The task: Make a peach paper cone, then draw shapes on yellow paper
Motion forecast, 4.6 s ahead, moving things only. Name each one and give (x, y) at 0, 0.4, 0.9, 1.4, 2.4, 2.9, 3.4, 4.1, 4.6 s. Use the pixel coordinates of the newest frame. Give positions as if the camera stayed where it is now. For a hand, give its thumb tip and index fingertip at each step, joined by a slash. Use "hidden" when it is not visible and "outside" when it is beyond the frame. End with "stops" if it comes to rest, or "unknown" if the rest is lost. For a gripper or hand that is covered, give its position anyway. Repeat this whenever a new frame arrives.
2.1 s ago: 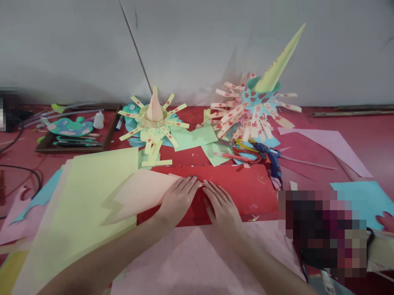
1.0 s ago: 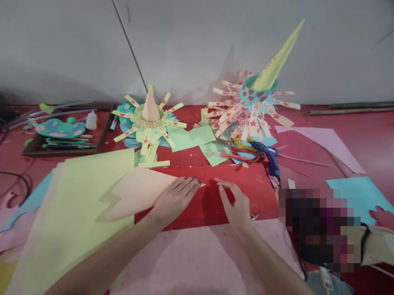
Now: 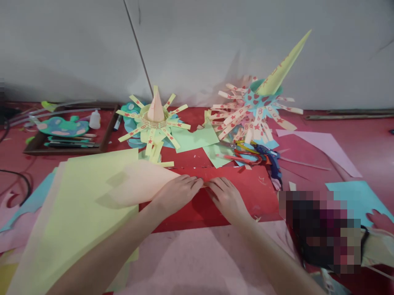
peach paper cone: (147, 183) (145, 181) (131, 178) (187, 205) (180, 185) (181, 182) (203, 191) stops
left hand: (193, 188)/(200, 182) (191, 187)/(200, 183) (196, 169)/(206, 163) (207, 146)/(208, 141) (185, 132)/(185, 131) (174, 126)/(176, 125) (187, 136)/(189, 135) (191, 136)/(197, 132) (191, 136)/(197, 132)
right hand: (210, 188)/(203, 185) (210, 188)/(204, 186) (223, 168)/(220, 159) (223, 127)/(208, 132) (261, 146)/(249, 119) unknown

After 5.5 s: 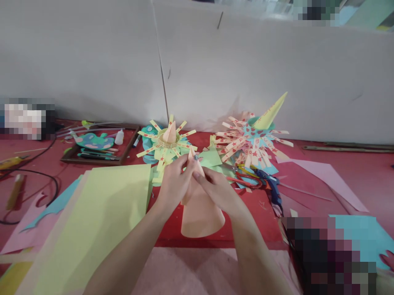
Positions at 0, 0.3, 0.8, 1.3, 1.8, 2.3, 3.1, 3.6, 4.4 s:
peach paper cone: (199, 205) (198, 205) (199, 203) (202, 228) (193, 233) (196, 233) (191, 230) (192, 232) (189, 233)
left hand: (197, 158)/(203, 158) (198, 161)/(200, 164) (194, 153)/(197, 153) (210, 170)/(218, 175) (212, 173)/(223, 175) (212, 171)/(219, 180) (214, 168)/(216, 185) (217, 177)/(218, 184) (215, 176)/(217, 184)
right hand: (196, 172)/(196, 183) (194, 173)/(195, 183) (215, 158)/(209, 160) (212, 158)/(200, 160) (215, 160)/(207, 165) (213, 159)/(205, 164) (212, 159)/(205, 162) (213, 159)/(205, 160) (214, 158)/(209, 164)

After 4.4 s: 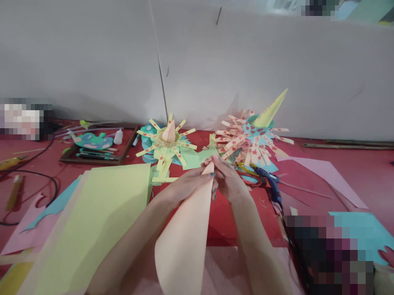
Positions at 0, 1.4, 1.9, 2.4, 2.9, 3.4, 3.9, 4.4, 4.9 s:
peach paper cone: (189, 232) (192, 229) (199, 228) (199, 226) (199, 221) (204, 224) (193, 206) (188, 202) (192, 200)
left hand: (215, 175)/(216, 183) (215, 169)/(216, 182) (213, 167)/(221, 180) (215, 167)/(220, 178) (213, 165)/(215, 174) (215, 168)/(215, 181) (197, 158)/(198, 164) (193, 155)/(193, 162) (197, 155)/(195, 163)
right hand: (214, 156)/(209, 162) (216, 153)/(210, 160) (212, 156)/(208, 161) (215, 155)/(212, 161) (210, 157)/(204, 153) (207, 160)/(200, 153) (236, 156)/(231, 156) (271, 187)/(280, 187) (263, 182)/(275, 185)

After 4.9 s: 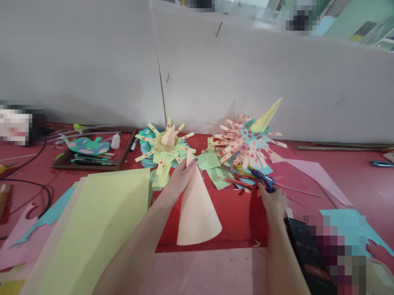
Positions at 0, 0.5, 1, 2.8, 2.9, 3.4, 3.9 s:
peach paper cone: (196, 205) (198, 205) (204, 213) stops
blue hot glue gun: (264, 180) (277, 195) (251, 194) (254, 199) (258, 199) (250, 193) (248, 195)
left hand: (200, 160)/(198, 168) (198, 159)/(198, 167) (206, 164)/(204, 172) stops
right hand: (260, 183)/(271, 186) (269, 203)/(283, 199) (242, 203)/(257, 197) (247, 210)/(261, 202) (248, 208)/(264, 202) (242, 202)/(258, 196) (243, 206)/(257, 199)

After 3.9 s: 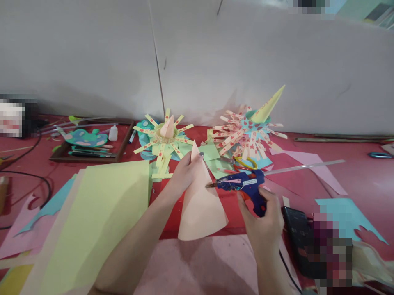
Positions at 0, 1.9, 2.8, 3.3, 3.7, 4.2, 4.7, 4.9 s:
peach paper cone: (201, 200) hidden (197, 196) (195, 196) (193, 197) (193, 196) (193, 169) (191, 170)
blue hot glue gun: (247, 184) (243, 184) (242, 185) (276, 179) (268, 176) (264, 174) stops
right hand: (241, 195)/(255, 188) (237, 194)/(253, 188) (237, 195)/(250, 189) (269, 187)/(282, 185) (263, 181)/(272, 182) (235, 161)/(234, 166) (218, 167)/(214, 167) (204, 180)/(192, 169)

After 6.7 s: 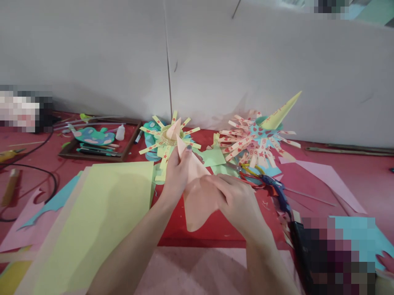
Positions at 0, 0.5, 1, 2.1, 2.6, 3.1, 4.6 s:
peach paper cone: (196, 185) (201, 181) (215, 158) (217, 160) (214, 154) (218, 192) (213, 217)
left hand: (191, 147)/(194, 153) (181, 143)/(187, 146) (191, 146)/(195, 139) (173, 143)/(184, 132) (166, 141)/(177, 131) (174, 142)/(186, 139) (207, 156)/(213, 156)
right hand: (216, 185)/(201, 181) (238, 173)/(229, 167) (240, 157)/(244, 145) (249, 154)/(245, 146) (243, 158)/(246, 143) (240, 155)/(230, 162) (203, 175)/(200, 179)

